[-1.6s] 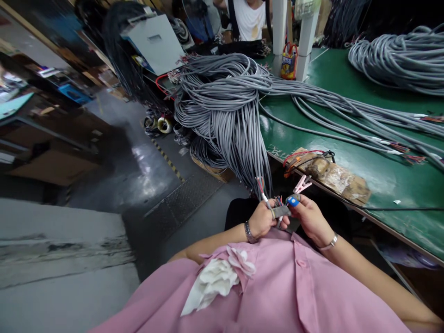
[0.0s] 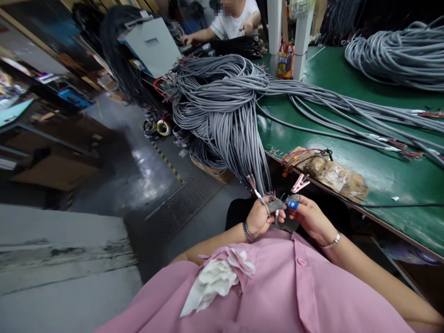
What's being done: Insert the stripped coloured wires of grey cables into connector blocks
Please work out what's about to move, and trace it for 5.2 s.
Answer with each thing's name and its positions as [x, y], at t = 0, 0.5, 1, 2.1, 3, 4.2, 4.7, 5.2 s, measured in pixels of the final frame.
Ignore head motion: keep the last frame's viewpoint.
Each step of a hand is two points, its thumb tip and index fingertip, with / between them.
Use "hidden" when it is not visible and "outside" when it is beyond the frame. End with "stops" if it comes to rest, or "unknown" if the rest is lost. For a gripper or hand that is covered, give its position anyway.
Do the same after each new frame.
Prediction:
grey cable with coloured wires: [273, 205] [272, 205] [273, 206] [278, 209] [281, 199] stops
left hand: [281, 201]/[281, 206] [278, 201]/[278, 204] [281, 204]/[281, 210] [288, 212]/[286, 218] [293, 199]/[293, 205] [292, 197]/[291, 202] [287, 201]/[286, 206] [290, 196]/[288, 202]
right hand: [289, 203]/[291, 206] [288, 220]/[290, 218] [290, 204]/[293, 207] [297, 197]/[298, 199] [315, 176]/[296, 182] [308, 180]/[296, 182] [310, 179]/[299, 185] [307, 181]/[299, 184]

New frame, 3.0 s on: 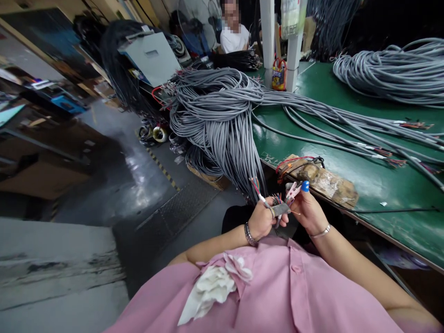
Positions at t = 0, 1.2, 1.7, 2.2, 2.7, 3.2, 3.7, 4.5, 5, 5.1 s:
left hand: [287, 206]/[287, 211] [286, 204]/[285, 209] [282, 208]/[280, 213] [284, 203]/[283, 208] [278, 206]/[278, 210] [277, 207]/[281, 209] [278, 204]/[282, 203] [284, 205]/[286, 204] [287, 219]/[286, 217] [287, 221]/[284, 216]
right hand: [307, 183]/[290, 188] [301, 187]/[290, 188] [303, 186]/[293, 191] [300, 188]/[293, 191] [306, 190]/[293, 197] [287, 205]/[288, 209] [301, 188]/[291, 195] [307, 183]/[291, 188] [306, 201]/[300, 204] [304, 207]/[300, 208]

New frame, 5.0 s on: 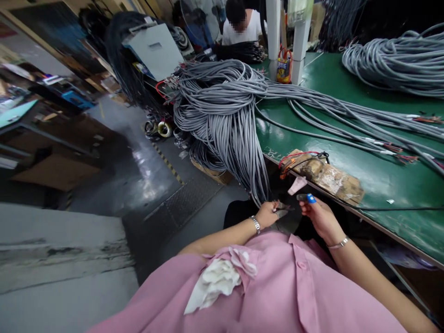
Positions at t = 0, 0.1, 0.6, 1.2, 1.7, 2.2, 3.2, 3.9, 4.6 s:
grey cable with coloured wires: hidden hidden [260, 210] [287, 223] [282, 223] [273, 211] [276, 205] [277, 210] [282, 218]
left hand: [289, 214]/[287, 212] [289, 216]/[286, 212] [278, 220]/[278, 222] [296, 227]/[292, 231] [292, 229]/[286, 226] [279, 209]/[278, 215] [281, 203]/[280, 211] [284, 210]/[280, 218] [287, 220]/[282, 225]
right hand: [309, 197]/[302, 200] [307, 202]/[302, 204] [289, 220]/[284, 216] [296, 220]/[296, 222] [290, 220]/[291, 219] [286, 217]/[289, 218] [284, 201]/[286, 204] [282, 201]/[283, 202] [285, 208]/[287, 209]

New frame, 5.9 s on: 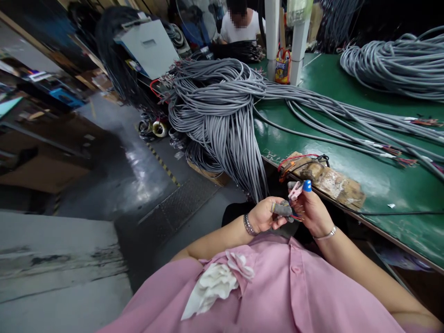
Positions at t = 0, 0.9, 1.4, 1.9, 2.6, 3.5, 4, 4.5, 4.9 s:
left hand: [289, 210]/[290, 212] [289, 207]/[285, 214] [291, 210]/[286, 216] [285, 207]/[281, 214] [286, 210]/[282, 217] [285, 204]/[283, 212] [282, 206]/[280, 212] [285, 203]/[282, 211] [284, 208]/[281, 215]

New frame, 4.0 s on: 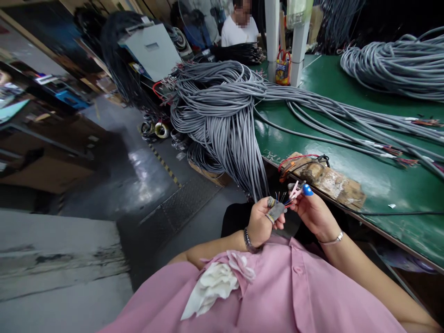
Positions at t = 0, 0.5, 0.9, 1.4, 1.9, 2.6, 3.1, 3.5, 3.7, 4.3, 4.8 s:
grey cable with coloured wires: [278, 207] [280, 206] [280, 209] [279, 205] [280, 205] [280, 217] [278, 216] [277, 219] [275, 216] [270, 210] [274, 213]
left hand: [282, 206]/[280, 212] [284, 202]/[282, 210] [284, 207]/[281, 215] [284, 203]/[281, 208] [285, 204]/[283, 209] [289, 222]/[284, 225] [286, 215]/[283, 221] [288, 227]/[285, 232] [283, 217]/[281, 225] [276, 206]/[276, 215] [280, 210]/[279, 219]
right hand: [305, 186]/[295, 192] [305, 185]/[296, 187] [313, 183]/[296, 189] [308, 187]/[295, 192] [306, 184]/[296, 186] [287, 214]/[288, 215] [294, 210]/[293, 212] [284, 214]/[284, 216] [284, 211]/[283, 212] [286, 207]/[284, 207] [282, 206]/[283, 210]

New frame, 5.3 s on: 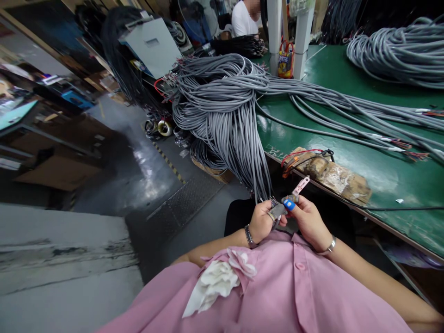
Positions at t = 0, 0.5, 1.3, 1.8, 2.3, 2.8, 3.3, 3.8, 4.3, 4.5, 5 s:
grey cable with coloured wires: [278, 208] [274, 204] [283, 201] [283, 204] [283, 202] [284, 201] [280, 203] [282, 206] [277, 203] [279, 202] [282, 201]
left hand: [284, 206]/[284, 214] [277, 201]/[277, 208] [290, 199]/[288, 206] [290, 203]/[288, 211] [289, 199]/[289, 208] [289, 198]/[288, 207] [285, 199]/[284, 207] [288, 204]/[285, 212] [282, 200]/[279, 206] [284, 199]/[281, 205] [288, 198]/[285, 206]
right hand: [287, 202]/[286, 204] [292, 199]/[287, 198] [314, 181]/[299, 189] [319, 178]/[298, 185] [311, 183]/[302, 189] [313, 179]/[300, 181] [307, 183]/[298, 188] [295, 203]/[296, 203] [305, 196]/[298, 200] [319, 182]/[301, 189] [310, 180]/[299, 185]

